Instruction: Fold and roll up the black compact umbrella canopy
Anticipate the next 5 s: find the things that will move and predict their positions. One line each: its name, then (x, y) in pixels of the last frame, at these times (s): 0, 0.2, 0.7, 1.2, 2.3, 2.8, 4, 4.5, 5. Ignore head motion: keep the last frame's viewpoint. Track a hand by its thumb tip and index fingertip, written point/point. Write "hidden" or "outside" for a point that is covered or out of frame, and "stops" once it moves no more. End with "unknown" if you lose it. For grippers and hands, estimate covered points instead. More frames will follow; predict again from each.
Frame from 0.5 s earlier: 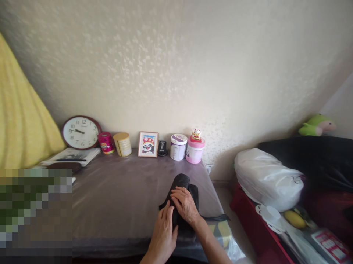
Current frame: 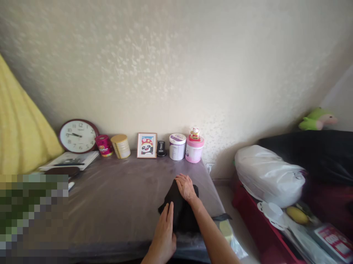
left hand: (170, 237)/(171, 205) (170, 235)/(170, 203) (169, 230)/(168, 201) (168, 230)/(167, 202) (169, 232)/(168, 205) (168, 230)/(166, 209) (165, 230)/(164, 207) stops
right hand: (178, 180)/(174, 179) (193, 180)/(191, 177) (199, 188)/(196, 192) (198, 190)/(196, 192) (177, 180)/(178, 179) (171, 188)/(168, 187) (172, 183)/(168, 182) (196, 183)/(194, 180) (190, 187)/(191, 184)

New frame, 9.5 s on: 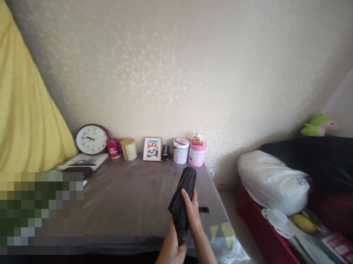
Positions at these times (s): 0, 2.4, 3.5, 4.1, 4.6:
right hand: (185, 191)/(189, 185) (183, 192)/(186, 191) (181, 196)/(185, 191) (180, 203)/(180, 196) (186, 206)/(186, 205)

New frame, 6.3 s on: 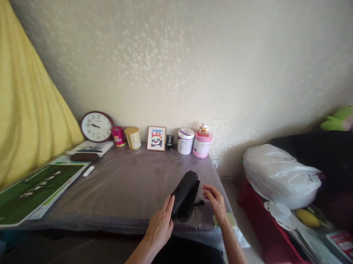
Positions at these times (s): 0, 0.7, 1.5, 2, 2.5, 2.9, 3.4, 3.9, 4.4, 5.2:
black compact umbrella: (184, 196) (177, 191) (188, 192) (191, 193) (185, 186) (191, 189) (196, 195) (197, 196) (197, 196) (193, 194)
left hand: (167, 220)/(174, 195) (151, 213)/(161, 188) (168, 212)/(166, 197) (171, 220)/(165, 215) (178, 213)/(175, 210) (177, 212)/(179, 195) (179, 217)/(179, 195) (176, 219)/(179, 194) (173, 222)/(182, 198) (181, 220)/(186, 193)
right hand: (205, 190)/(204, 187) (206, 194)/(202, 192) (210, 199)/(204, 195) unknown

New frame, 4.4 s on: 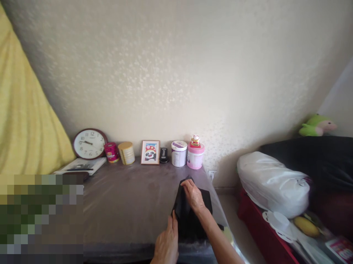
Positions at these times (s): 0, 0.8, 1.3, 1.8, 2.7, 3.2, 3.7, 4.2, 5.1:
left hand: (166, 243)/(175, 215) (174, 240)/(180, 209) (171, 244)/(179, 210) (172, 242)/(177, 207) (171, 244)/(176, 210) (173, 239)/(173, 212) (175, 232)/(178, 209) (177, 241)/(180, 212) (174, 241)/(177, 209)
right hand: (185, 185)/(181, 186) (177, 195)/(173, 196) (179, 187)/(177, 187) (208, 186)/(207, 185) (184, 186)/(184, 187) (177, 191)/(178, 188) (175, 192)/(172, 193) (172, 200)/(168, 202) (186, 179)/(183, 178)

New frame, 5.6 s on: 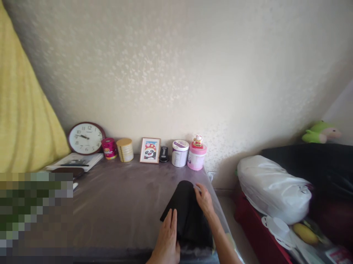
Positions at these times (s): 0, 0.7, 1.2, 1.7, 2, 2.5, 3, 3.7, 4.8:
left hand: (172, 244)/(175, 211) (172, 244)/(175, 211) (171, 247)/(175, 211) (172, 248)/(174, 221) (172, 243)/(174, 219) (174, 234)/(172, 216) (176, 240)/(179, 213) (176, 241)/(177, 210) (171, 239)/(172, 208)
right hand: (196, 188)/(195, 185) (205, 201)/(204, 205) (192, 188)/(190, 190) unknown

